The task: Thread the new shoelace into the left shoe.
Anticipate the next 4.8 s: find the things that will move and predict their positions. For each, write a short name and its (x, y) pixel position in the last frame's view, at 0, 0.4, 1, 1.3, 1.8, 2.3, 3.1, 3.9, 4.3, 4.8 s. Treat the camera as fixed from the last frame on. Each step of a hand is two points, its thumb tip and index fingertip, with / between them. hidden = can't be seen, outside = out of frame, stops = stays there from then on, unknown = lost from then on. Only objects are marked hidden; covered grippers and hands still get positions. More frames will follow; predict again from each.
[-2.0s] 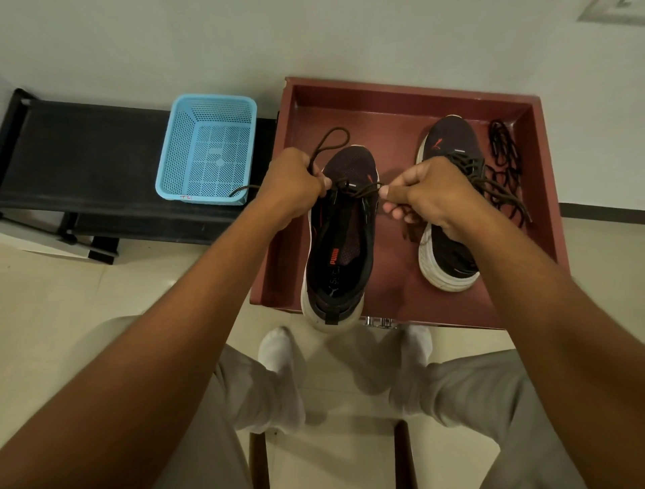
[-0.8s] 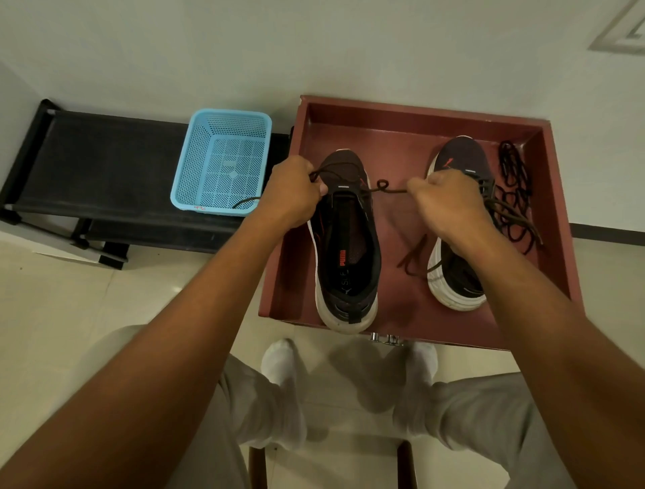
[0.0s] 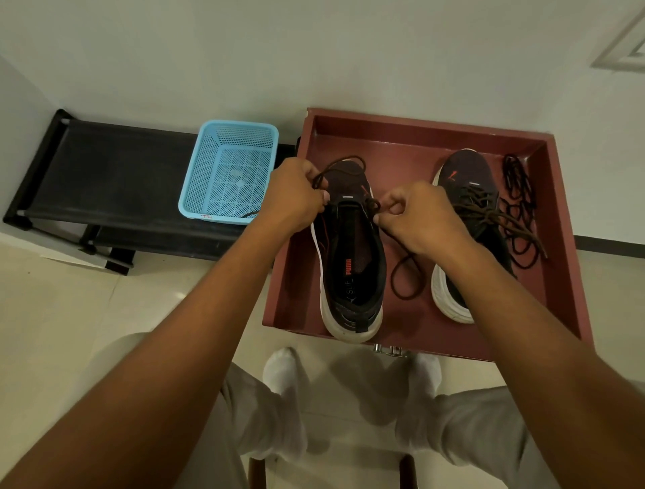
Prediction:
brown shoelace: (363, 202) (364, 193) (378, 184) (401, 157) (460, 92) outside (457, 51) (341, 193) (336, 196) (334, 201)
left hand: (318, 192)/(322, 187) (305, 169)/(304, 168) (342, 18)/(345, 53) outside outside unknown
right hand: (377, 216)/(378, 211) (388, 198)/(383, 206) (417, 113)/(408, 99) outside/(446, 16) outside unknown

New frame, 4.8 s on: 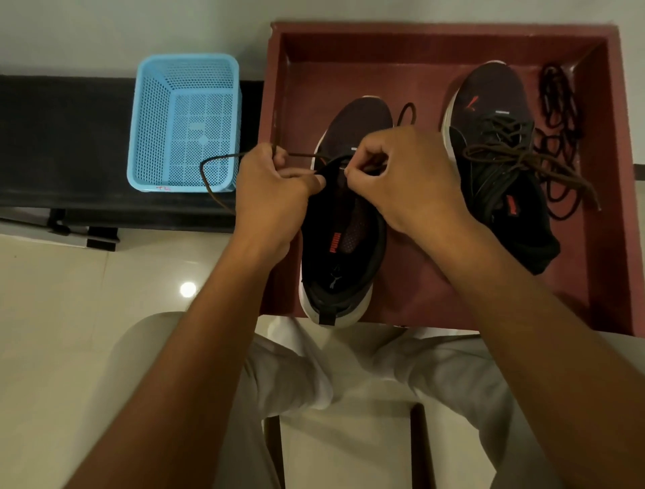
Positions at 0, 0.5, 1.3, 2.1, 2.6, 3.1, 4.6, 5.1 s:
brown shoelace: (312, 156) (311, 157) (308, 156) (314, 158) (318, 153) (308, 143) (312, 154) (291, 149)
left hand: (320, 184)/(289, 167) (320, 187)/(289, 166) (319, 187)/(289, 166) (321, 186)/(292, 168) (324, 171)/(297, 151) (259, 126)/(232, 108) (325, 171)/(288, 152) (232, 126)/(210, 115)
right hand: (351, 165)/(348, 174) (344, 164)/(343, 172) (338, 166)/(335, 163) (337, 173)/(333, 167) (339, 178)/(340, 153) (353, 188)/(353, 140) (373, 184)/(385, 147) (375, 184)/(386, 151)

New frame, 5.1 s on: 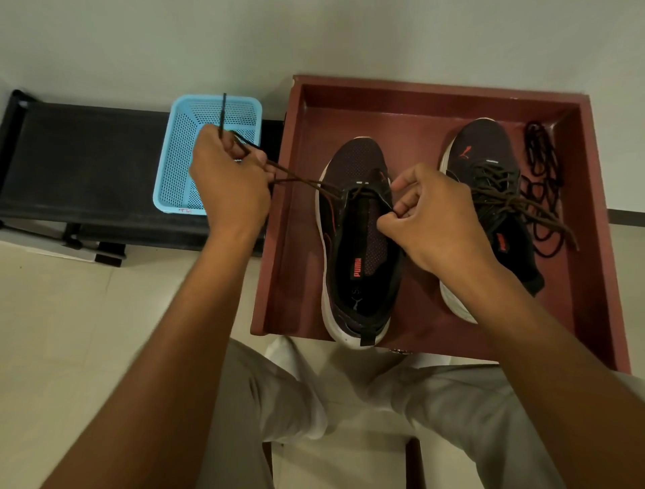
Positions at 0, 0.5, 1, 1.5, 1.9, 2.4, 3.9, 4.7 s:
black sneaker with white sole: (358, 242) (358, 241) (370, 241) (371, 241) (370, 242) (368, 247) (378, 226) (373, 241)
brown shoelace: (307, 182) (317, 182) (325, 181) (320, 182) (320, 184) (295, 183) (334, 180) (280, 177)
left hand: (257, 160)/(241, 152) (347, 189)/(315, 174) (305, 161)/(281, 161) (291, 127)/(282, 162) (293, 144)/(303, 146) (273, 125)/(285, 127) (335, 143)/(344, 141) (371, 187)/(372, 187)
right hand: (381, 217)/(391, 189) (379, 207)/(390, 196) (396, 209)/(400, 204) (388, 199)/(400, 198) (355, 172)/(353, 168) (323, 194)/(325, 201) (299, 266)/(294, 260) (399, 202)/(395, 205)

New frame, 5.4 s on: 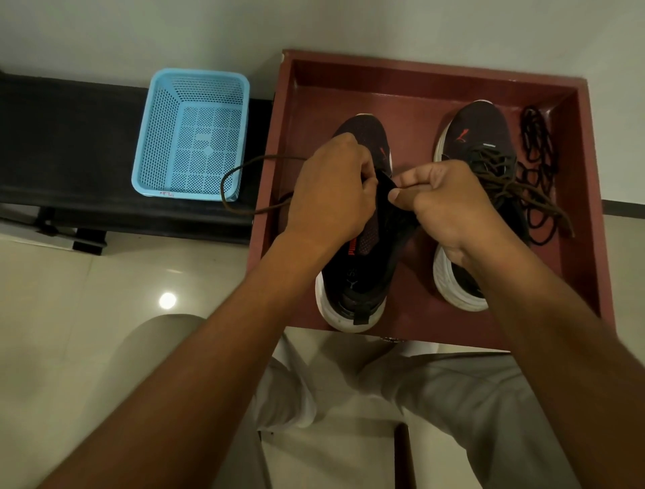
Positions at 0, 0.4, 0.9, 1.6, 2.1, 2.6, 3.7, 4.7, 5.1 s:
black sneaker with white sole: (365, 232) (364, 233) (355, 226) stops
brown shoelace: (270, 157) (271, 157) (277, 156) (379, 175) (407, 166) (387, 174) (408, 160) (403, 156) (424, 129)
left hand: (370, 175)/(369, 180) (373, 178)/(367, 181) (370, 184)/(372, 167) (371, 185)/(372, 168) (364, 184)/(366, 159) (346, 185)/(347, 150) (346, 184)/(346, 148) (351, 183)/(348, 147) (358, 189)/(354, 147)
right hand: (389, 196)/(389, 183) (385, 196)/(381, 187) (406, 182)/(398, 190) (387, 176)/(382, 177) (454, 165)/(454, 168) (409, 166)/(403, 178) (450, 163)/(446, 145) (440, 139)/(407, 141) (447, 57)/(434, 71)

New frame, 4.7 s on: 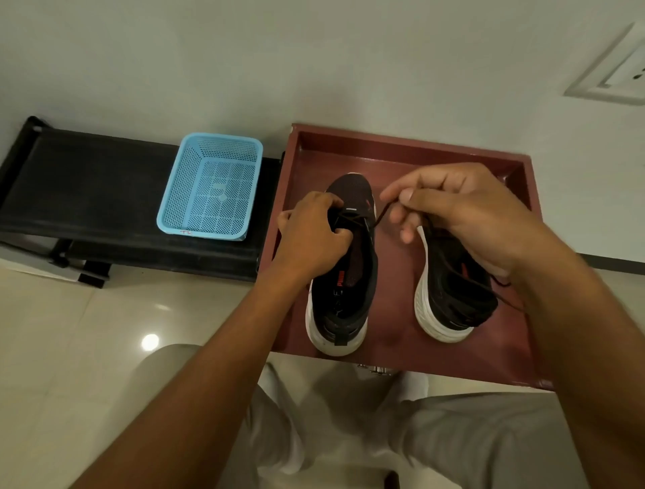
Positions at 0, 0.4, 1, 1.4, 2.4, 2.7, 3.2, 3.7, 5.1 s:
brown shoelace: (384, 211) (397, 194) (428, 173) (460, 198) (385, 229) (351, 218) (344, 222) (342, 223) (317, 222)
left hand: (345, 229)/(342, 200) (350, 234)/(347, 201) (352, 234)/(350, 202) (356, 235)/(353, 205) (337, 243)/(332, 241) (327, 237)/(330, 245) (322, 241)/(326, 234) (325, 243)/(330, 235) (295, 215)/(294, 193)
right hand: (411, 200)/(386, 200) (410, 150)/(402, 157) (507, 38)/(446, 60) (524, 31)/(457, 59) (378, 209)/(379, 212) (365, 222)/(356, 222) (361, 225)/(353, 223) (348, 222)/(344, 226) (347, 239)/(358, 217)

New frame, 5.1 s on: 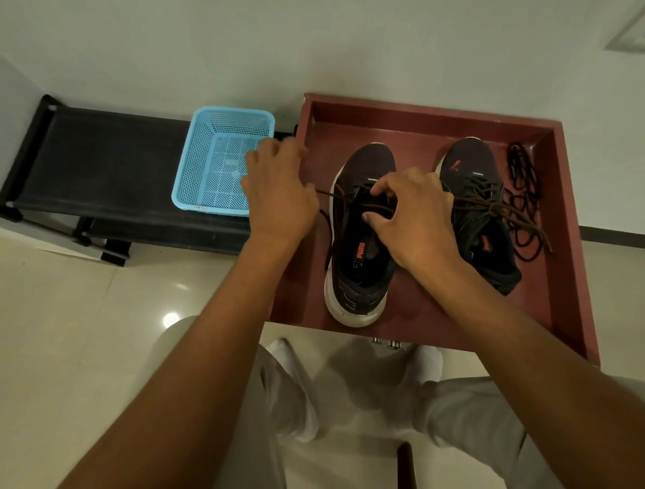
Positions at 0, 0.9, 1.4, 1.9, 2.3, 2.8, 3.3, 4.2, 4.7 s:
brown shoelace: (333, 195) (357, 193) (322, 183) (356, 192) (353, 195) (345, 190) (357, 168) (356, 168) (356, 150)
left hand: (310, 188)/(309, 164) (342, 202)/(354, 187) (272, 159)/(279, 158) (344, 182)/(340, 188) (338, 203)/(337, 202) (349, 148)/(347, 176) (368, 132)/(374, 156) (334, 158)/(337, 172) (316, 112)/(316, 113)
right hand: (364, 212)/(375, 188) (370, 223)/(371, 192) (368, 230)/(378, 173) (381, 225)/(395, 185) (383, 221)/(398, 190) (385, 219)/(395, 190) (364, 176)/(369, 162) (367, 176)/(362, 151) (376, 169)/(375, 182)

